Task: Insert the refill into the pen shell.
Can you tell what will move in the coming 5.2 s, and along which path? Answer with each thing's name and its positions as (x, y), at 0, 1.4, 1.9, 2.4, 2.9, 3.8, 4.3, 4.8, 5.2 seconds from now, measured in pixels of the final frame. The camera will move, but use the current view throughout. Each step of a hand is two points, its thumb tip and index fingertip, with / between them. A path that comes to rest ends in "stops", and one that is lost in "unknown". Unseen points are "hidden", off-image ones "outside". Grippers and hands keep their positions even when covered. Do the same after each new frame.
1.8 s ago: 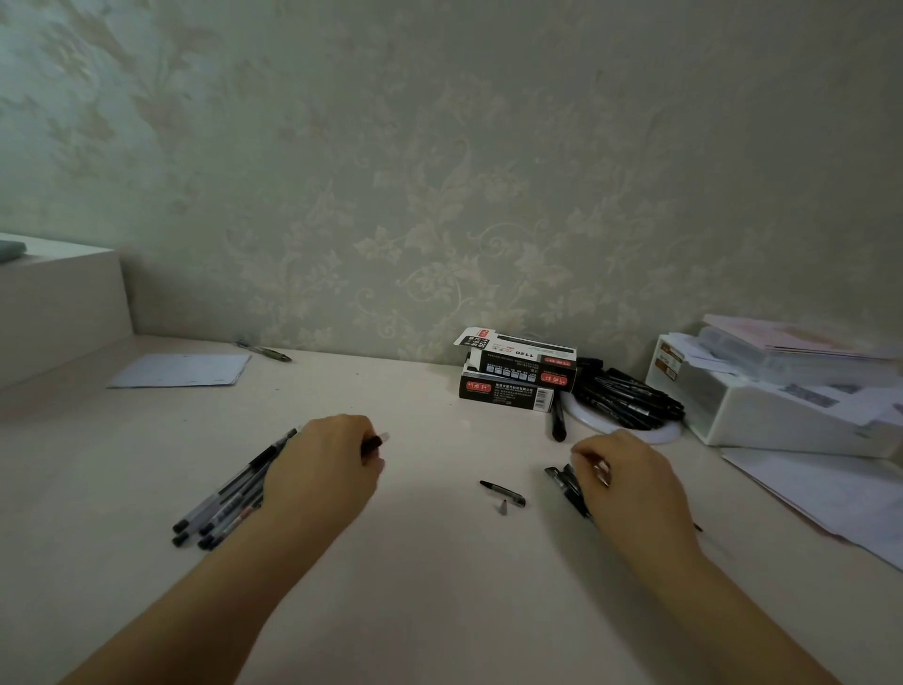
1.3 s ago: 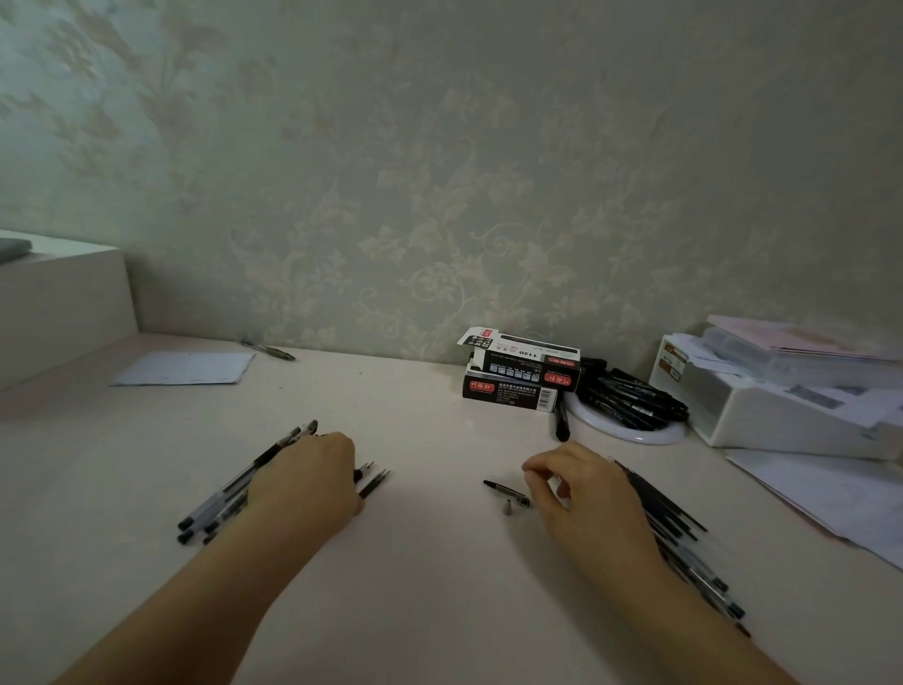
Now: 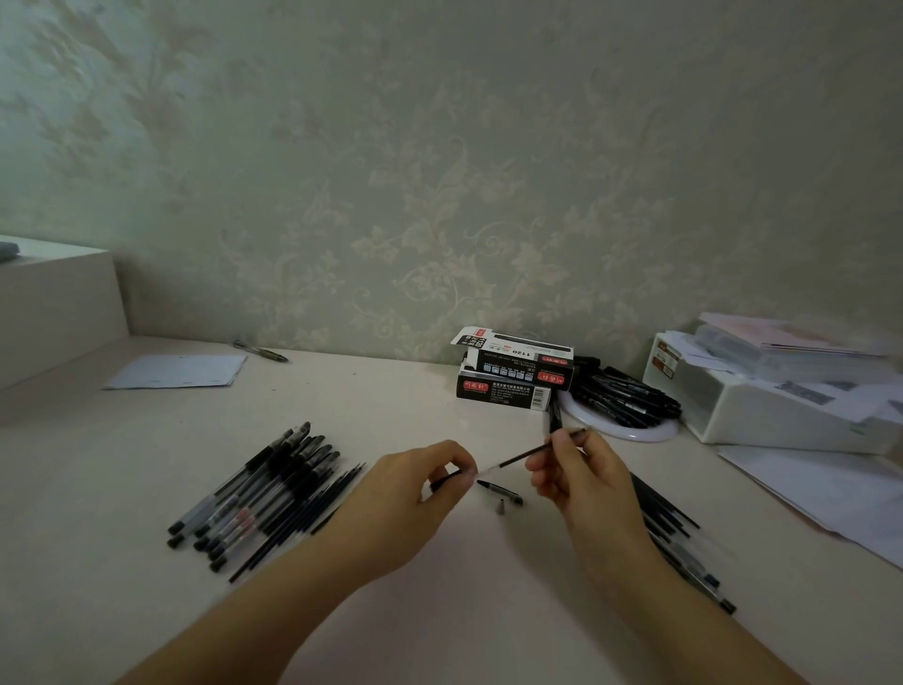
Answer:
small metal pen tip cone: (499, 507) (489, 481) (482, 485) (483, 490) (487, 490) (466, 464) (467, 488) hidden hidden
thin black ink refill: (529, 452) (476, 482) hidden hidden hidden hidden hidden hidden hidden
left hand: (473, 468)/(478, 477) (479, 482)/(487, 482) (471, 483)/(484, 490) (477, 494)/(488, 490) (481, 495)/(492, 493) (451, 470)/(465, 457) (456, 485)/(474, 474) (470, 490)/(477, 486) (471, 497)/(479, 494)
right hand: (555, 433)/(538, 446) (494, 478)/(489, 471) (485, 487)/(481, 490) (480, 484)/(484, 508) (491, 477)/(492, 514) (487, 487)/(483, 464) (480, 493)/(471, 491) (480, 495)/(467, 482) (479, 507)/(466, 495)

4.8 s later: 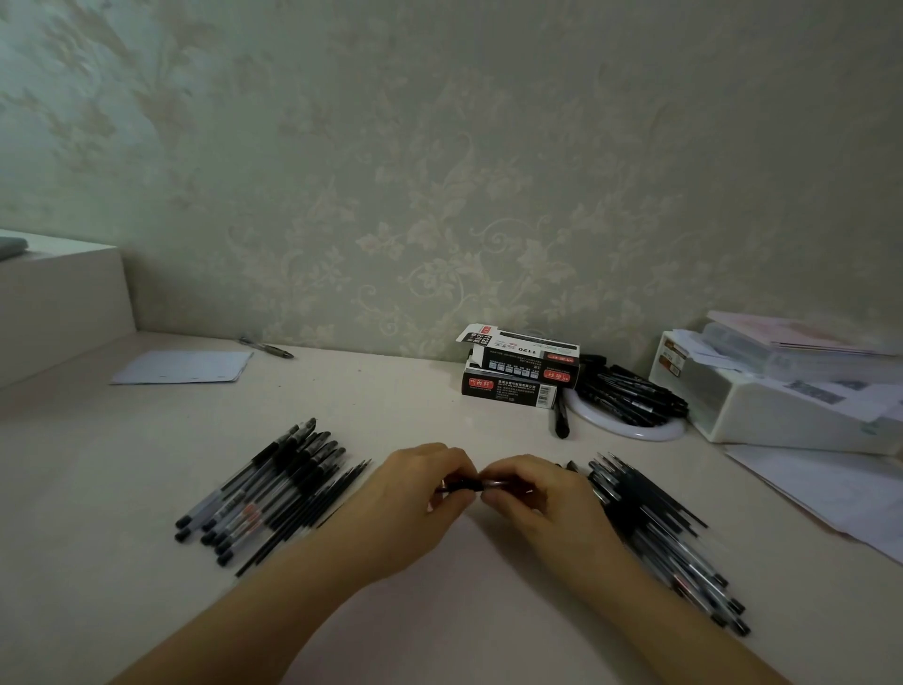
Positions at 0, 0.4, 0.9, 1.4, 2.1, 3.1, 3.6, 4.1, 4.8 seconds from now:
clear pen shell with black grip: (451, 484) (454, 491) (459, 489) (449, 476) (326, 449) (291, 487) stops
clear pen cap with black clip: (499, 484) (507, 498) (511, 493) (493, 479) (339, 441) stops
clear pen shell with black grip: hidden hidden hidden hidden hidden (560, 493) (534, 508) (473, 482) (465, 482)
clear pen cap with black clip: hidden hidden hidden hidden hidden (541, 477) (547, 433) (513, 467) hidden
left hand: (476, 487)/(483, 483) (477, 494)/(485, 491) (484, 488)/(502, 481) (475, 475)/(485, 467) (309, 442)/(316, 432) (464, 500)/(464, 500) (435, 466)/(416, 463) (475, 477)/(482, 477) (491, 470)/(460, 489)
right hand: (486, 492)/(474, 479) (485, 504)/(472, 492) (489, 497)/(477, 471) (473, 493)/(466, 461) (517, 474)/(518, 455) (541, 467)/(556, 479) (535, 443)/(534, 445) (492, 471)/(489, 470) (492, 463)/(486, 483)

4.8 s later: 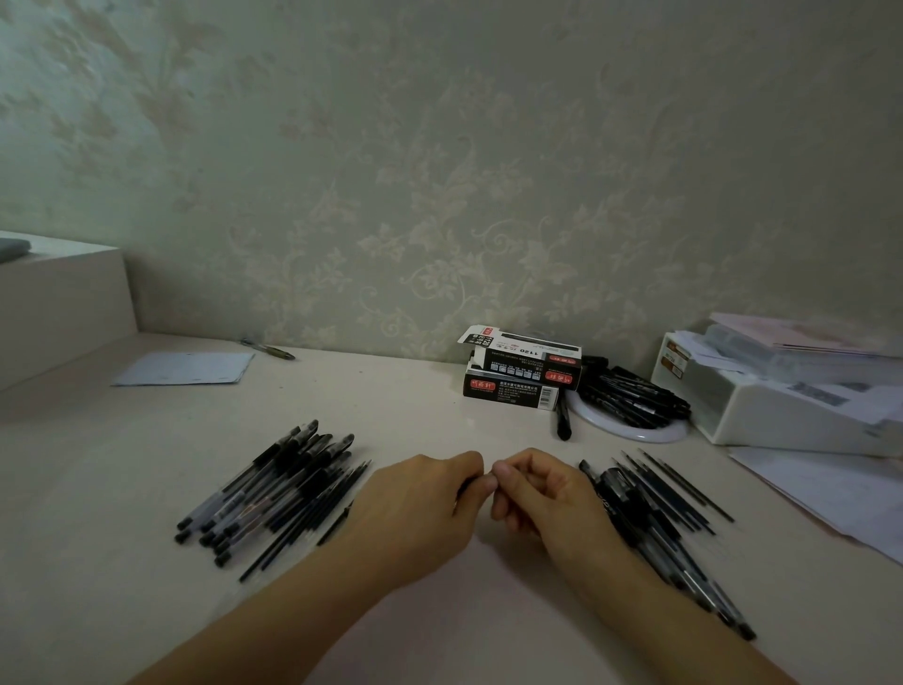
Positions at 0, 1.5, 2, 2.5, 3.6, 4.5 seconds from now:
clear pen shell with black grip: (467, 484) (477, 480) (471, 483) (473, 480) (467, 471) (456, 466)
small metal pen tip cone: hidden (492, 481) (499, 480) (496, 480) (483, 523) (496, 518)
thin black ink refill: hidden hidden hidden hidden (495, 464) (635, 435)
left hand: (493, 472)/(461, 491) (488, 476)/(481, 486) (494, 487)/(484, 486) (491, 478)/(493, 481) (474, 468)/(496, 455) (473, 462)/(484, 453)
right hand: (494, 465)/(487, 486) (496, 475)/(488, 486) (499, 468)/(498, 479) (495, 477)/(496, 476) (487, 509)/(484, 502) (639, 431)/(625, 433)

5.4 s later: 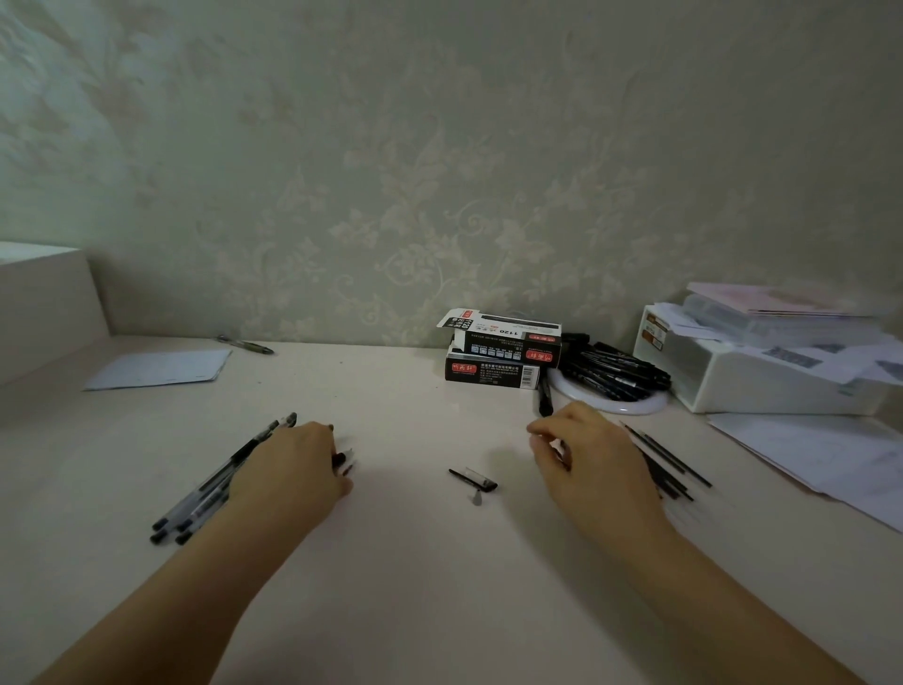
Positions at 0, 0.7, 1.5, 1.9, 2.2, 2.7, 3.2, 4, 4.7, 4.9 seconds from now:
clear pen shell with black grip: (339, 459) (433, 451) (436, 464) (438, 469) (428, 472) (428, 481) (430, 476) (439, 473) (424, 452) (411, 458)
small metal pen tip cone: (477, 497) (477, 497) (477, 497) (477, 497) (476, 501) (488, 457) (470, 469) (474, 472) (466, 447) (446, 454)
thin black ink refill: (347, 469) (436, 498) (527, 436) (482, 449) (462, 452) (468, 467) hidden hidden hidden hidden
left hand: (347, 468)/(326, 458) (464, 462)/(446, 482) (462, 453)/(479, 458) (468, 463)/(482, 467) (457, 458)/(469, 462) (463, 469)/(474, 470) (462, 467)/(468, 472) (468, 473)/(470, 469) (452, 453)/(456, 447) (430, 451)/(438, 450)
right hand: (532, 434)/(525, 424) (463, 459)/(444, 471) (571, 413)/(542, 420) (499, 435)/(483, 442) (470, 485)/(476, 477) (494, 451)/(488, 447) (478, 470)/(473, 466) (476, 455)/(475, 488) (482, 441)/(474, 457) (468, 479)/(473, 464)

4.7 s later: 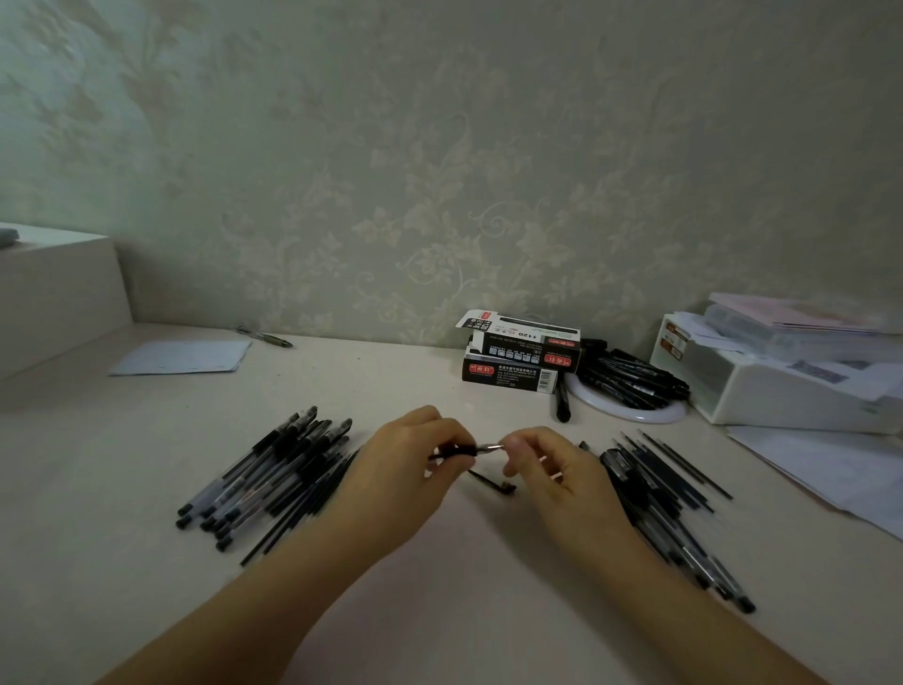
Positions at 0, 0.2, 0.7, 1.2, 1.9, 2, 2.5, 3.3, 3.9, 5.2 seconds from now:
clear pen shell with black grip: (446, 451) (432, 456) (432, 461) (443, 468) (451, 474) (446, 467) (314, 428) hidden hidden hidden
clear pen cap with black clip: (492, 482) (491, 480) (486, 468) (482, 474) (487, 477) (481, 469) (326, 419) hidden hidden hidden
small metal pen tip cone: (490, 448) (467, 453) (470, 460) hidden hidden hidden hidden hidden hidden hidden
clear pen shell with black grip: hidden hidden hidden hidden hidden hidden hidden (588, 478) (486, 465) (456, 455)
clear pen cap with black clip: hidden hidden hidden hidden hidden hidden hidden (576, 461) (519, 441) (495, 487)
left hand: (474, 453)/(479, 447) (451, 450)/(459, 449) (455, 459)/(463, 458) (470, 470)/(482, 470) (477, 466)/(486, 470) (474, 459)/(484, 458) (296, 420)/(305, 415) (455, 459)/(461, 465) (514, 473)/(502, 480) (473, 452)/(459, 451)
right hand: (506, 443)/(496, 458) (488, 480)/(492, 466) (501, 472)/(492, 465) (496, 477)/(485, 465) (495, 480)/(486, 467) (491, 471)/(482, 451) (498, 466)/(488, 454) (562, 456)/(582, 452) (507, 442)/(497, 464) (496, 468)/(491, 456)

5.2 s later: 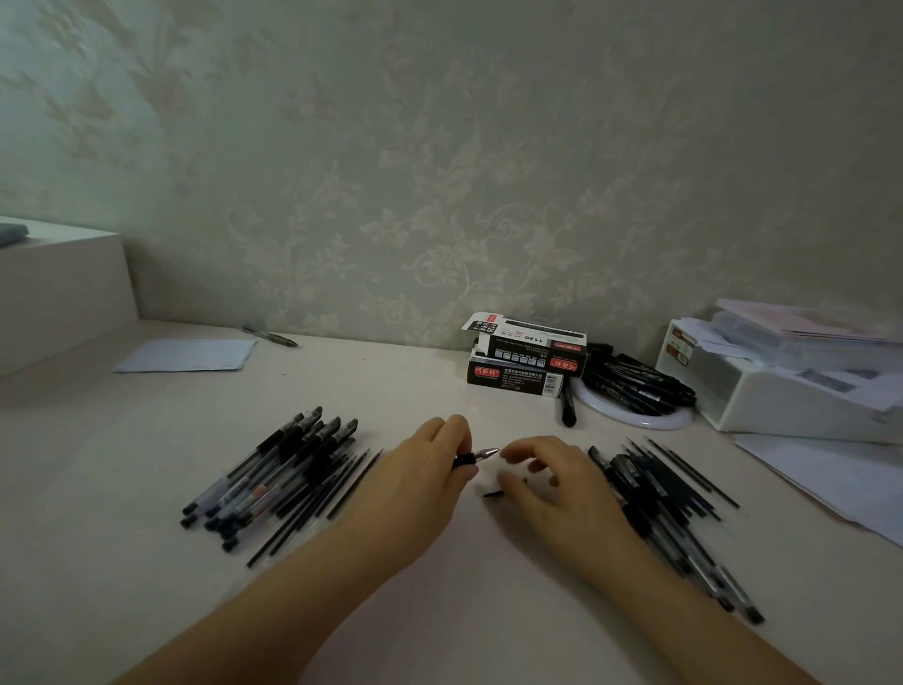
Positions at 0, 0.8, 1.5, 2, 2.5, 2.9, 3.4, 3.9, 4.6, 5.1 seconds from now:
clear pen shell with black grip: (463, 459) (469, 475) (467, 470) (468, 458) (467, 459) (483, 465) (428, 450) (364, 448) (482, 457) (463, 464)
small metal pen tip cone: (487, 453) (504, 471) (498, 465) (501, 478) (490, 505) stops
thin black ink refill: hidden hidden hidden (487, 454) (488, 447) (514, 448) (681, 471) (721, 492) hidden hidden
thin black ink refill: (356, 484) (356, 484) (356, 484) (356, 484) (356, 484) (356, 484) (366, 471) (375, 459) (519, 456) (555, 440)
left hand: (479, 456)/(466, 455) (497, 472)/(495, 477) (495, 466)/(491, 472) (474, 456)/(492, 445) (471, 454)/(499, 434) (491, 463)/(527, 427) (434, 442)/(442, 428) (364, 449)/(355, 446) (499, 460)/(488, 462) (482, 456)/(498, 450)
right hand: (502, 473)/(497, 460) (505, 452)/(501, 467) (499, 460)/(500, 448) (508, 480)/(496, 480) (502, 469)/(490, 459) (531, 439)/(514, 440) (639, 443)/(627, 443) (601, 431)/(604, 415) (498, 460)/(482, 460) (591, 421)/(565, 429)

